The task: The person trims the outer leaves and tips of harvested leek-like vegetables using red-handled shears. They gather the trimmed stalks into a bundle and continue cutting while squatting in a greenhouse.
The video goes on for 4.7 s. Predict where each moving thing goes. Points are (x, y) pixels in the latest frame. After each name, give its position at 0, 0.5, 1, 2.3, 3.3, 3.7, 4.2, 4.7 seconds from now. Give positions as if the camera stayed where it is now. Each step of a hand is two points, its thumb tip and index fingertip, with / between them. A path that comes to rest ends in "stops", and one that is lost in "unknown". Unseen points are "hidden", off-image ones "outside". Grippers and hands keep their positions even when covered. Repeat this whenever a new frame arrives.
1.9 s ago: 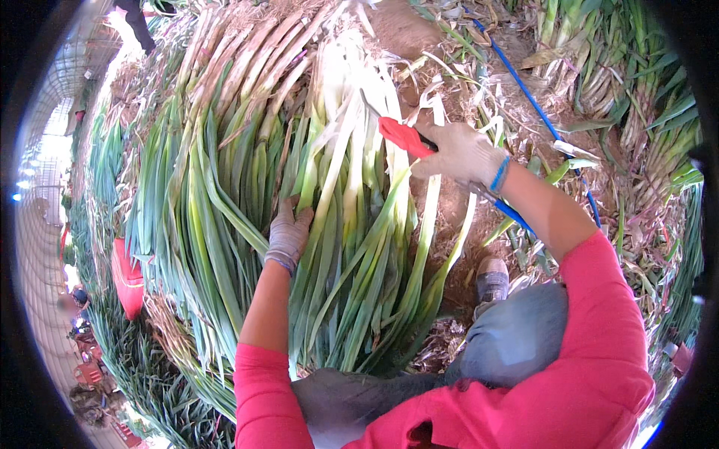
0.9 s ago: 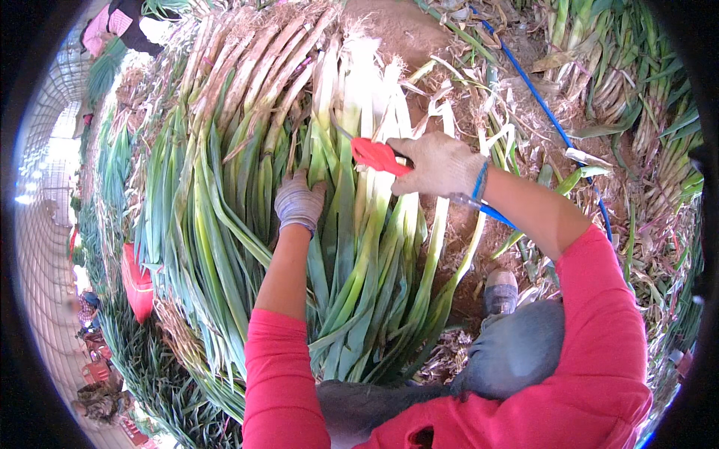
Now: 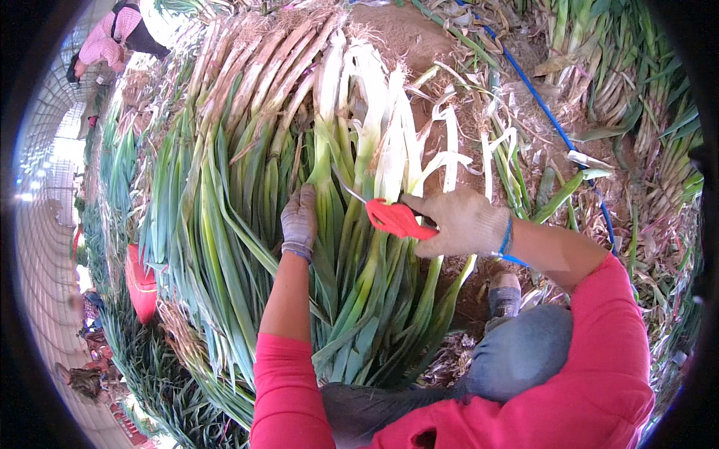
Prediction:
red-handled trimming tool with blue hose: (399, 219) (392, 223) (390, 219) (429, 187) (420, 209) (422, 117) (431, 191) (415, 184)
slender leek: hidden (304, 138) (299, 157) (370, 151) (373, 153) (374, 143) (367, 135) (385, 128)
left hand: (307, 184)/(309, 185) (298, 183)/(304, 183) (288, 182)/(302, 190) (427, 238)/(396, 205) (422, 231)/(394, 208) (406, 220)/(385, 203) (382, 168)/(365, 167) (264, 156)/(230, 143)
right hand: (423, 245)/(414, 198) (417, 254)/(405, 205) (415, 247)/(405, 198) (448, 219)/(445, 176) (438, 237)/(432, 197) (425, 150)/(438, 123) (445, 218)/(444, 174) (427, 217)/(427, 171)

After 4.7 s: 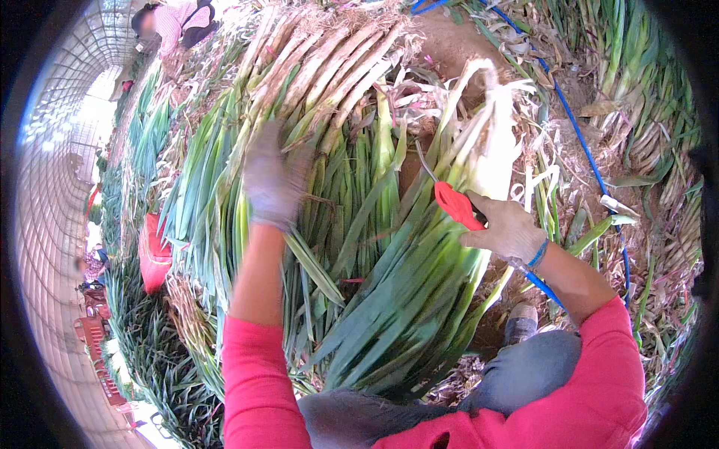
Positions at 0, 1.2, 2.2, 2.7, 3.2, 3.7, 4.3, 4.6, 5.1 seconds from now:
red-handled trimming tool with blue hose: (457, 207) (441, 239) (436, 269) (434, 139) (417, 190) (405, 203) (426, 128) (429, 177) (431, 228)
long white-stemmed leek: hidden (381, 197) (375, 187) (385, 184) (422, 190) stops
slender leek with dry outer leaf: hidden hidden hidden hidden (368, 137) (361, 141) (359, 174) (358, 188) (369, 187)
left hand: (311, 154)/(277, 135) (373, 232)/(340, 190) (346, 216)/(333, 200) (356, 222)/(345, 205) (387, 195)/(382, 173) (358, 172)/(336, 145) (352, 219)/(335, 208) (351, 221)/(336, 219) (356, 223)/(353, 213)
right hand: (465, 241)/(469, 195) (454, 277)/(456, 227) (457, 292)/(451, 239) (443, 171)/(452, 145) (433, 224)/(434, 184) (426, 235)/(427, 204) (429, 158)/(441, 143) (443, 209)/(449, 178) (452, 258)/(449, 210)

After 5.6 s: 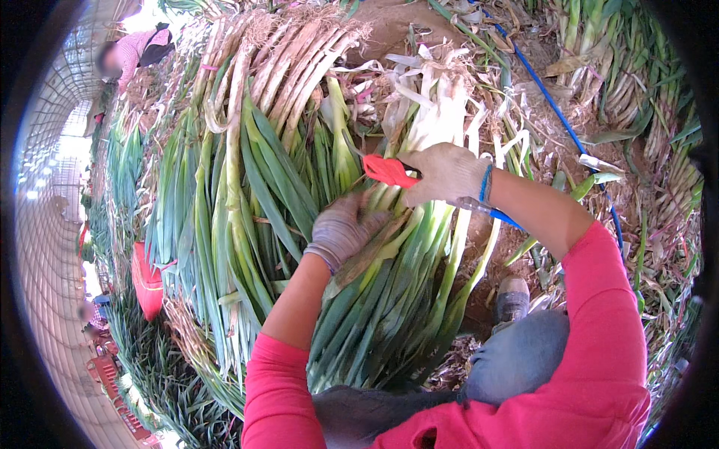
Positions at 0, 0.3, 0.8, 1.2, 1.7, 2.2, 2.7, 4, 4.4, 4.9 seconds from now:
red-handled trimming tool with blue hose: (389, 172) (360, 126) (390, 148) (379, 126) (382, 131) (404, 181) (394, 269) (433, 122) (418, 168) (421, 141)
thick pale-green leek: (343, 140) (333, 130) (349, 153) (358, 182) (358, 187) (339, 183) stops
large leek with curled outer skin: (233, 166) (233, 166) (233, 166) (233, 166) (233, 166) (243, 184) (330, 191) (337, 195) (335, 203) (347, 215)
left hand: (379, 209)/(359, 196) (352, 146)/(327, 137) (363, 187)/(340, 172) (358, 219)/(346, 207) (357, 222)/(349, 212) (269, 226)/(239, 214) (324, 228)/(303, 216) (329, 231)/(307, 223) (326, 244)/(306, 235) (342, 265)/(322, 249)
right hand: (410, 202)/(403, 164) (377, 155)/(386, 128) (410, 176)/(404, 133) (396, 154)/(395, 118) (401, 158)/(400, 121) (428, 214)/(423, 164) (420, 300)/(405, 242) (431, 157)/(445, 139) (428, 202)/(435, 168) (421, 176)/(437, 156)

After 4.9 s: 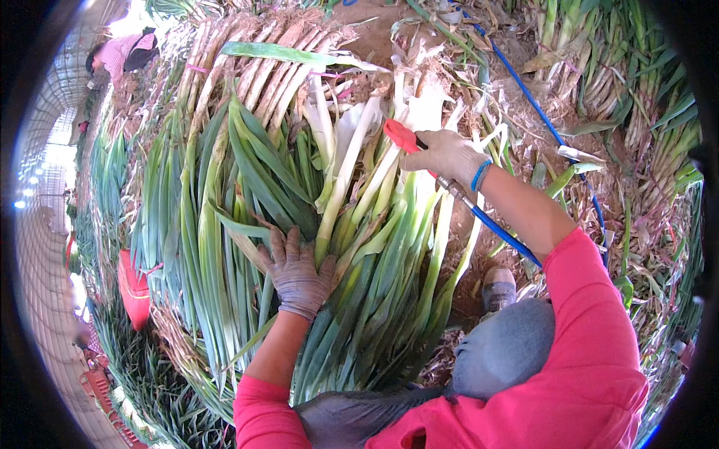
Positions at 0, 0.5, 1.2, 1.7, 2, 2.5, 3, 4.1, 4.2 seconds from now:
red-handled trimming tool with blue hose: (403, 137) (413, 125) (412, 166) (364, 268) (323, 193) (313, 173) (318, 185) (295, 86) (292, 93)
large leek with curled outer skin: (333, 211) (339, 214) (315, 222) stops
long curved leek: hidden hidden (239, 149) (277, 211) (280, 212) (275, 211) (278, 208) stops
left hand: (329, 261)/(308, 245) (337, 270)/(327, 254) (255, 178)/(255, 166) (304, 254)/(296, 237) (307, 256)/(299, 243) (305, 255)/(301, 248) (308, 255)/(301, 243) (312, 257)/(306, 247) (312, 258)/(306, 247)
right hand: (404, 170)/(420, 151) (410, 155)/(424, 142) (417, 203)/(425, 164) (394, 298)/(377, 242) (348, 226)/(347, 182) (337, 206)/(336, 161) (338, 222)/(335, 170) (304, 116)/(323, 96) (303, 117)/(323, 96)

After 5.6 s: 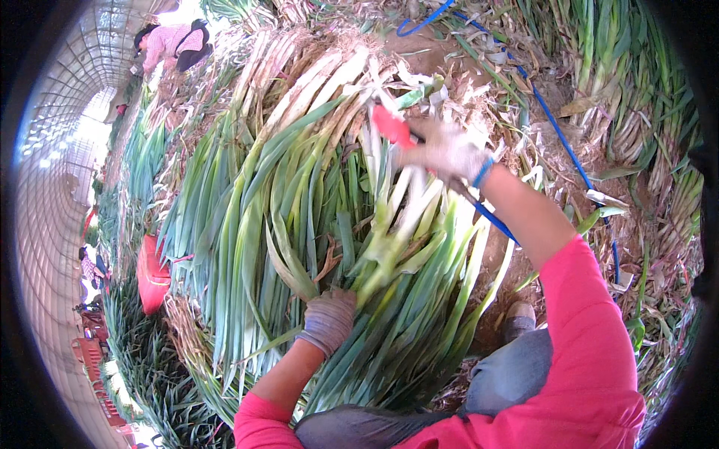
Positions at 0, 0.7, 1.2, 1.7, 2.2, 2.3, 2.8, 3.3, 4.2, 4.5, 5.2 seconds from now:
red-handled trimming tool with blue hose: (392, 127) (388, 117) (377, 153) (392, 193) (389, 253) (390, 222) (403, 154) (424, 154) (394, 169) (388, 243) (399, 146)
long curved leek: (395, 244) (409, 267) stops
thin white-stemmed leek: hidden (312, 155) (315, 167) (325, 194) (325, 192) (325, 193) (338, 213) (365, 235) stops
thin pale leek: hidden hidden hidden hidden hidden hidden hidden hidden (334, 180) (337, 198) (336, 217)
left hand: (344, 307)/(345, 298) (309, 181)/(292, 161) (316, 196)/(297, 180) (325, 230)/(306, 220) (315, 216)/(312, 217) (315, 218)/(311, 218) (328, 241)/(319, 239) (355, 274)/(347, 259) (329, 209)/(310, 183) (332, 227)/(313, 197) (332, 244)/(319, 226)
right hand: (399, 167)/(406, 133) (388, 150)/(403, 133) (386, 187)/(397, 160) (408, 226)/(410, 190) (412, 281)/(407, 233) (408, 256)/(412, 218) (412, 183)/(421, 150) (430, 189)/(438, 155) (402, 211)/(411, 182) (408, 273)/(406, 233) (406, 170)/(418, 148)

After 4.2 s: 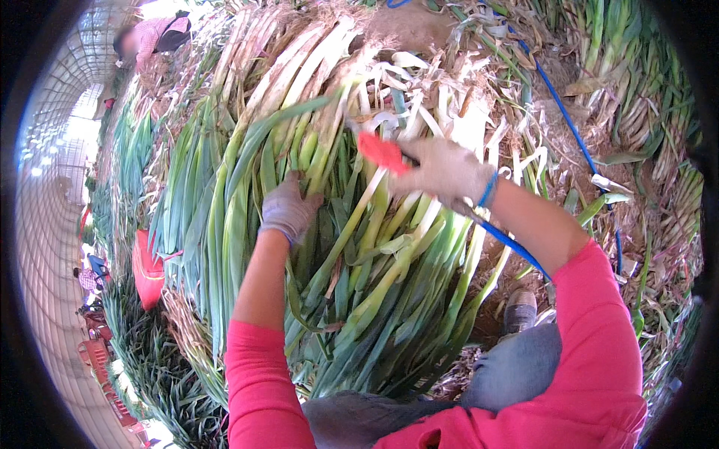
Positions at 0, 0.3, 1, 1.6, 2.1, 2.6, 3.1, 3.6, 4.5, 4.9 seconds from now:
red-handled trimming tool with blue hose: (383, 153) (379, 234) (388, 126) (349, 196) (383, 94) (370, 212) (410, 104) (394, 104) (403, 234) (388, 233)
thin pale leek: (318, 166) (323, 186) (322, 206) (330, 205) (330, 205) (342, 194) (354, 186) (354, 172) hidden hidden
slender pale-green leek: hidden hidden (308, 140) (308, 140) (311, 137) (303, 166) (303, 166) (303, 166) hidden hidden
thick leek with long leaves: hidden hidden hidden hidden hidden (229, 155) (229, 155) (237, 134) (324, 175) (314, 199)
left hand: (315, 197)/(293, 170) (319, 215)/(298, 185) (320, 234)/(306, 215) (304, 198)/(303, 184) (315, 180)/(298, 155) (344, 193)/(331, 192) (375, 212)/(369, 205) (231, 157)/(219, 154) (333, 200)/(298, 177) (314, 229)/(283, 190)
right hand: (393, 200)/(402, 166) (401, 267)/(397, 221) (396, 153)/(408, 127) (371, 229)/(377, 197) (385, 134)/(400, 115) (389, 245)/(401, 213) (407, 141)/(420, 120) (396, 135)/(413, 118) (423, 271)/(419, 215) (406, 270)/(408, 220)

